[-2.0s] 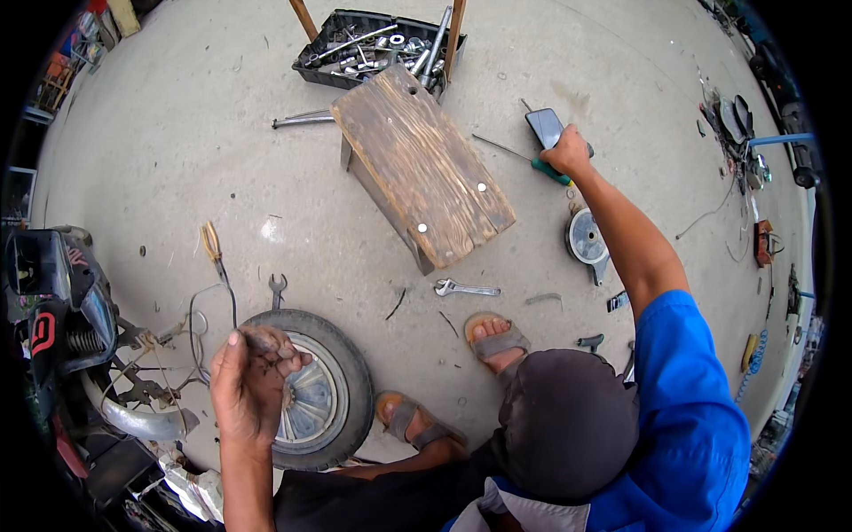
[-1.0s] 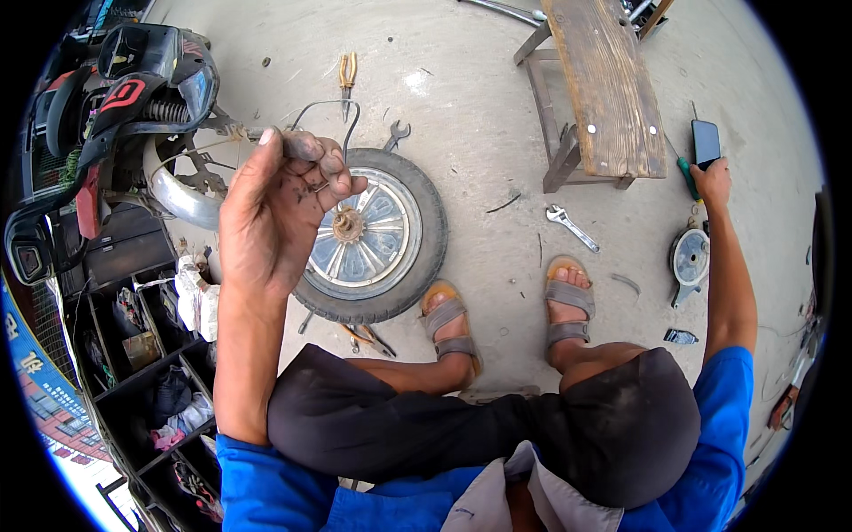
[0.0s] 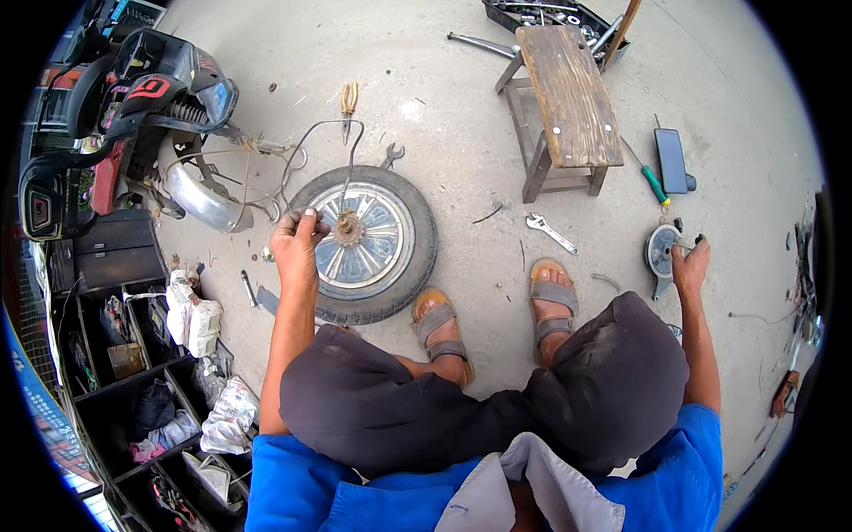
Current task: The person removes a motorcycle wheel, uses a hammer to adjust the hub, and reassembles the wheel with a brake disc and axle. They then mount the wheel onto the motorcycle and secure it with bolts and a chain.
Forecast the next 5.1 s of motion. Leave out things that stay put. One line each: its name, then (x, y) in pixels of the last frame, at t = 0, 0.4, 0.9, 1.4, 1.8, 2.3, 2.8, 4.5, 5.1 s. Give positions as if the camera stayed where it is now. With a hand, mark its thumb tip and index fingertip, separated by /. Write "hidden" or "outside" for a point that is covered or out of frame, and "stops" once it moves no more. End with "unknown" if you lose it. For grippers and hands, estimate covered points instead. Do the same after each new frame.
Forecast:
steel ball-peen hammer: (634, 407) (634, 407) (632, 408) (642, 406) (583, 283) (396, 235) (385, 234) (391, 240) (394, 239)
left hand: (310, 211)/(313, 212) (312, 241)/(315, 241) (311, 242)/(314, 243) (323, 244)/(327, 244) (339, 232)/(337, 225) (347, 226)/(346, 217) (350, 221)/(350, 219) (357, 233)/(354, 220) (356, 233)/(353, 218)
right hand: (677, 247)/(701, 236) (662, 280)/(671, 280) (637, 388)/(648, 396) (641, 390)/(644, 393) (592, 324)/(595, 317) (389, 230)/(413, 246) (383, 225)/(404, 243) (386, 239)/(408, 249) (389, 235)/(410, 248)

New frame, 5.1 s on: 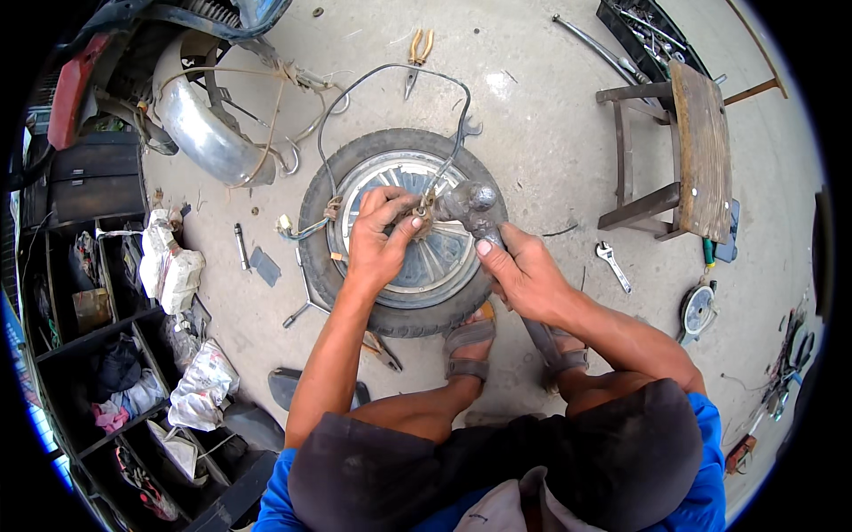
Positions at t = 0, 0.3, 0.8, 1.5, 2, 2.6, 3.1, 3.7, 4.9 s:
steel ball-peen hammer: (511, 267) (510, 265) (505, 272) (507, 266) (512, 268) (572, 218) (575, 238) stops
left hand: (416, 223)/(416, 202) (417, 222)/(415, 201) (414, 224)/(413, 203) (420, 227)/(415, 206) (420, 229)/(410, 201) (429, 210)/(421, 189) (417, 215)/(421, 201) (410, 220)/(414, 200) (404, 227)/(408, 208)
right hand: (478, 245)/(491, 262) (479, 243)/(494, 261) (474, 250)/(492, 266) (477, 241)/(492, 264) (487, 242)/(497, 263) (574, 230)/(578, 223) (480, 221)/(478, 205) (437, 231)/(435, 229) (451, 256)/(450, 246)

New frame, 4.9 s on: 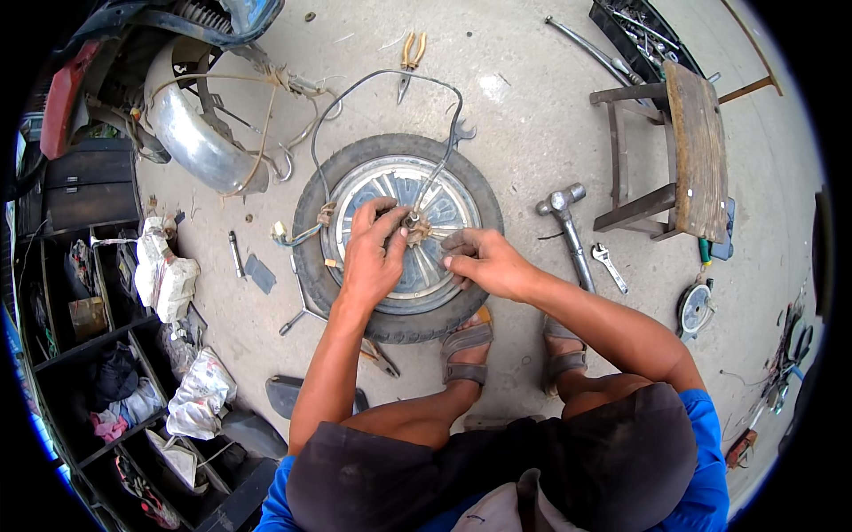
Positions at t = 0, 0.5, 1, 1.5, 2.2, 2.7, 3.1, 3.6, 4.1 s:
scooter wheel with tire and cable: (398, 237) (398, 237) (401, 236) (403, 233) (420, 235) (473, 238) (495, 241) (494, 244) (511, 248)
round drum brake plate: (694, 309) (694, 309) (694, 309) (694, 309) (694, 309) (694, 309) (694, 305) (699, 316) (719, 266)
left hand: (400, 232)/(404, 213) (302, 257)/(294, 250) (295, 253)/(313, 249) (302, 252)/(320, 244) (296, 233)/(314, 226) (367, 206)/(355, 201) (409, 187)/(383, 182) (434, 181)/(392, 187) (461, 188)/(427, 187)
right hand: (448, 260)/(446, 250) (478, 271)/(477, 267) (483, 278)/(482, 272) (489, 284)/(488, 275) (543, 283)/(543, 272) (690, 326)/(689, 332) (691, 314)/(684, 320) (692, 326)/(689, 322) (721, 304)/(716, 242)

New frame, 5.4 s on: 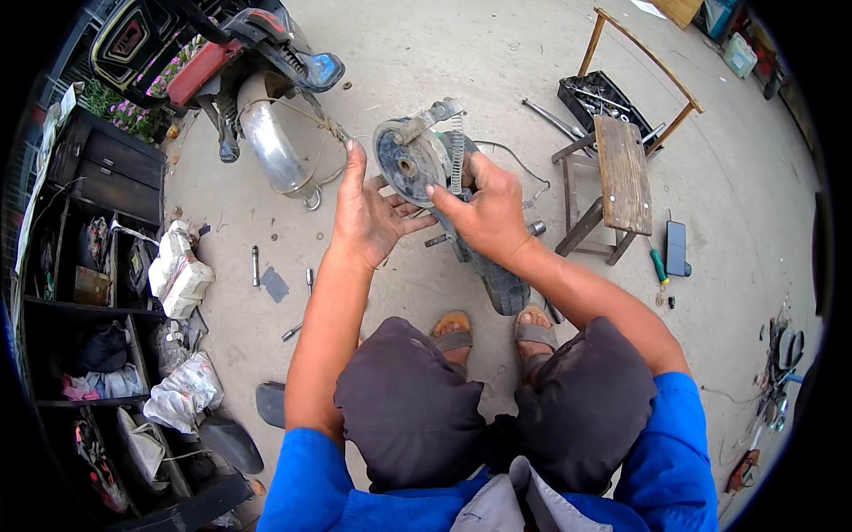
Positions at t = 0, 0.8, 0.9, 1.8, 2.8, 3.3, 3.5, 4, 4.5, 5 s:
scooter wheel with tire and cable: (487, 259) (491, 227) (489, 228) (469, 228) (476, 223) (477, 222) (482, 221) stops
round drum brake plate: (414, 161) (396, 202) (393, 211) (393, 254) (420, 251) (429, 249) (441, 243) (441, 240) (444, 237) (449, 235)
left hand: (350, 142)/(408, 171) (357, 166)/(401, 169) (353, 176)/(397, 177) (368, 236)/(396, 228) (401, 229)/(420, 229) (411, 225)/(431, 221) (433, 226)/(435, 210) (440, 244)/(430, 218) (441, 230)/(436, 220) (460, 241)/(441, 211)
right hand: (437, 193)/(467, 182) (450, 220)/(465, 191) (463, 201)/(475, 181) (447, 184)/(457, 179) (440, 183)/(448, 183) (434, 187)/(442, 184) (441, 185)/(449, 183) (450, 182)/(456, 183) (452, 179)/(459, 179) (456, 177)/(464, 178)

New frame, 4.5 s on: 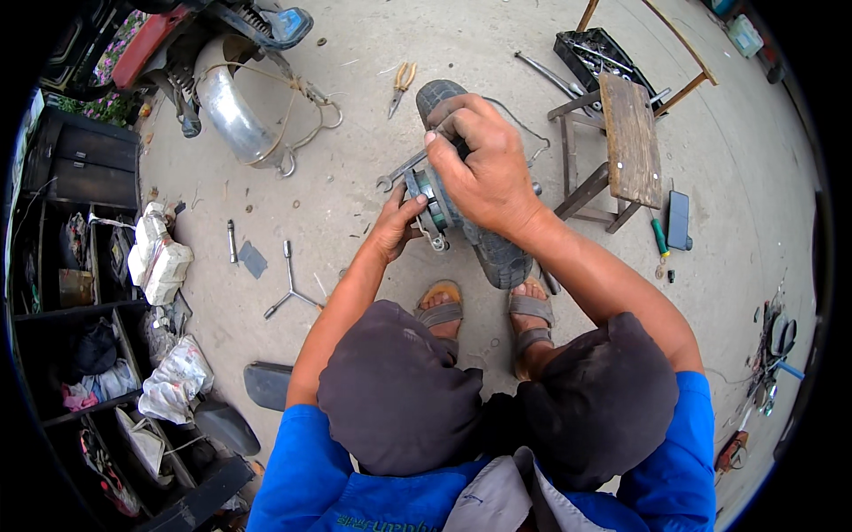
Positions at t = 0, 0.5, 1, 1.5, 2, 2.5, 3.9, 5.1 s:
round drum brake plate: (429, 202) (435, 200) (435, 197) (437, 198) (439, 199) (442, 196) (453, 192) (442, 198)
left hand: (426, 195)/(421, 182) (447, 207)/(426, 172) (443, 211)/(428, 177) (444, 210)/(430, 176) (447, 219)/(425, 172) (454, 226)/(427, 164) (474, 230)/(431, 151) (448, 236)/(411, 163)
right hand: (436, 140)/(445, 140) (440, 137)/(450, 139) (434, 142)/(445, 141) (431, 144)/(440, 141) (435, 142)/(443, 140) (446, 135)/(455, 139) (500, 111)/(505, 125) (456, 140)/(464, 146)

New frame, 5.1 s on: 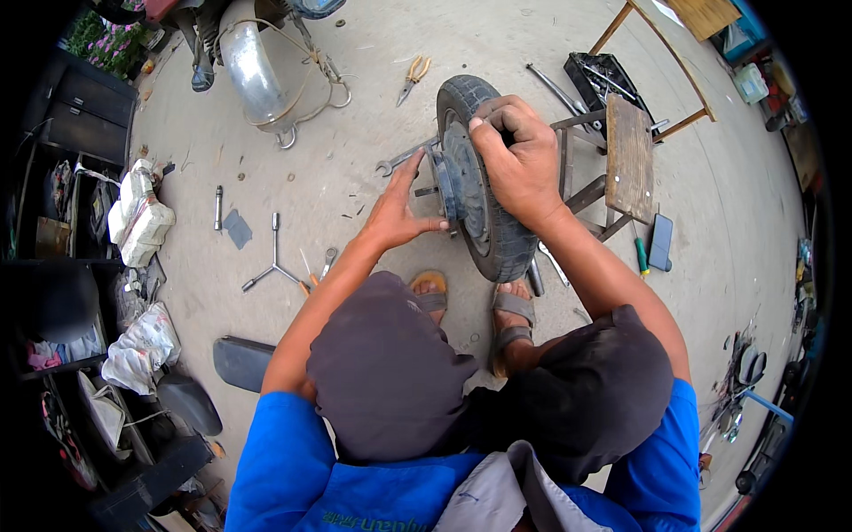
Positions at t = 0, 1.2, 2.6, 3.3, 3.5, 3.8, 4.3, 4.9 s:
scooter wheel with tire and cable: (486, 180) (476, 191) (504, 198) (506, 196) stops
small stack of rusty washers: (640, 287) (640, 287) (631, 286) (631, 287) (630, 290) (630, 293) (651, 286) (606, 207)
left hand: (446, 224)/(419, 148) (461, 157)/(450, 133) (487, 148)/(484, 131) (487, 144)/(481, 125) (488, 144)/(484, 126) (488, 144)/(483, 127) (486, 145)/(483, 128) (495, 142)/(493, 135)
right hand: (480, 126)/(485, 134) (552, 226)/(542, 234) (628, 286)/(630, 290) (630, 287)/(633, 289) (625, 291)/(627, 292) (625, 295)/(628, 295) (646, 285)/(651, 286) (578, 210)/(579, 201)

